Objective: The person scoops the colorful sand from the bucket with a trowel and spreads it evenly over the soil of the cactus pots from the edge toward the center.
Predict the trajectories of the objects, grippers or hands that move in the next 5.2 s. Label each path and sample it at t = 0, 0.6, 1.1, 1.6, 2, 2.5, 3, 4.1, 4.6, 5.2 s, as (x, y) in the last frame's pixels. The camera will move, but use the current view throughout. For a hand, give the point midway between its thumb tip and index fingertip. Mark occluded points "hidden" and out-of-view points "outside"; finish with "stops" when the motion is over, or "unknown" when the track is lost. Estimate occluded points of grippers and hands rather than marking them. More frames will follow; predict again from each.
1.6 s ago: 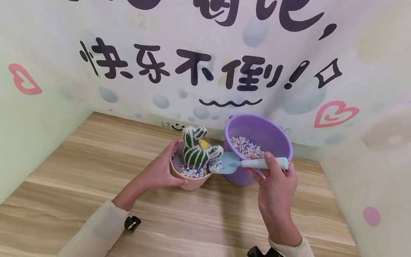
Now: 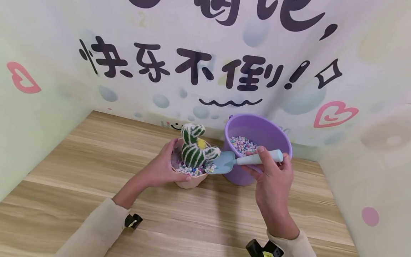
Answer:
light blue trowel: (243, 161) (243, 157) (253, 151) (266, 145) (278, 139) (283, 136) (280, 135) (270, 131) (266, 130) (265, 130)
right hand: (264, 151) (263, 144) (273, 134) (292, 128) (307, 125) (308, 123) (300, 122) (280, 116) (272, 116) (272, 119)

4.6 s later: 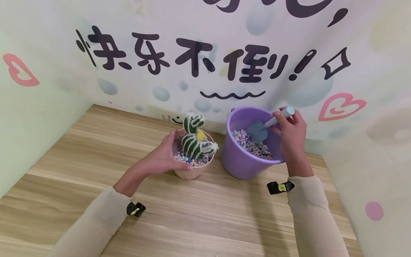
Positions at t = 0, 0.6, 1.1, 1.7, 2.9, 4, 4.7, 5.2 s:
light blue trowel: (269, 124) (268, 124) (266, 126) (266, 130) (265, 132) (264, 133) (265, 129) (271, 126)
right hand: (276, 110) (275, 112) (272, 114) (272, 116) (275, 117) (277, 115) (280, 114) (292, 112)

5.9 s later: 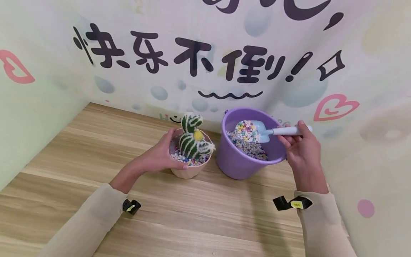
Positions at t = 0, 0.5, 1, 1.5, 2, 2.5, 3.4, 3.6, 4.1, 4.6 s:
light blue trowel: (272, 131) (271, 140) (264, 149) (257, 157) (254, 165) (250, 166) (249, 165) (249, 165) (249, 165) (243, 167)
right hand: (299, 122) (299, 131) (291, 140) (286, 149) (281, 155) (276, 158) (275, 157) (275, 157) (275, 157) (268, 160)

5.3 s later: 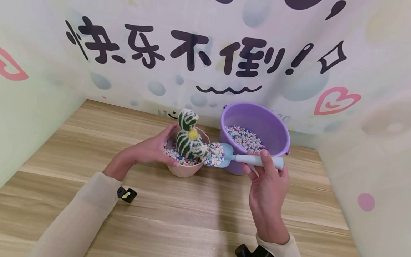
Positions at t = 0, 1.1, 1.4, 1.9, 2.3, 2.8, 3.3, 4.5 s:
light blue trowel: (240, 158) (240, 154) (238, 154) (236, 153) (235, 150) (234, 147) (233, 147) (233, 143)
right hand: (264, 149) (263, 144) (260, 144) (259, 145) (257, 143) (256, 141) (254, 140) (251, 134)

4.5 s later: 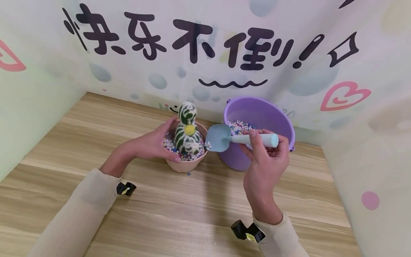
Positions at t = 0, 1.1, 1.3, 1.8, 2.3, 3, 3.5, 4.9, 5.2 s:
light blue trowel: (237, 139) (232, 135) (242, 128) (264, 121) (281, 118) (285, 108) (282, 110) (272, 117) (273, 117)
right hand: (255, 131) (246, 128) (260, 119) (291, 108) (310, 103) (301, 92) (287, 92) (278, 103) (280, 103)

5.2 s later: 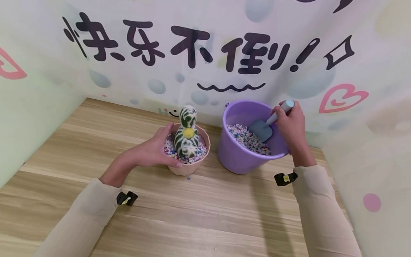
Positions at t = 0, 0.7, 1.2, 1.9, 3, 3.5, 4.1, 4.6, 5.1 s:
light blue trowel: (271, 120) (266, 123) (265, 123) (267, 125) (267, 129) (266, 128) (267, 126) (269, 121) (267, 115)
right hand: (278, 106) (272, 109) (272, 107) (273, 108) (275, 108) (276, 107) (278, 107) (287, 104) (286, 100)

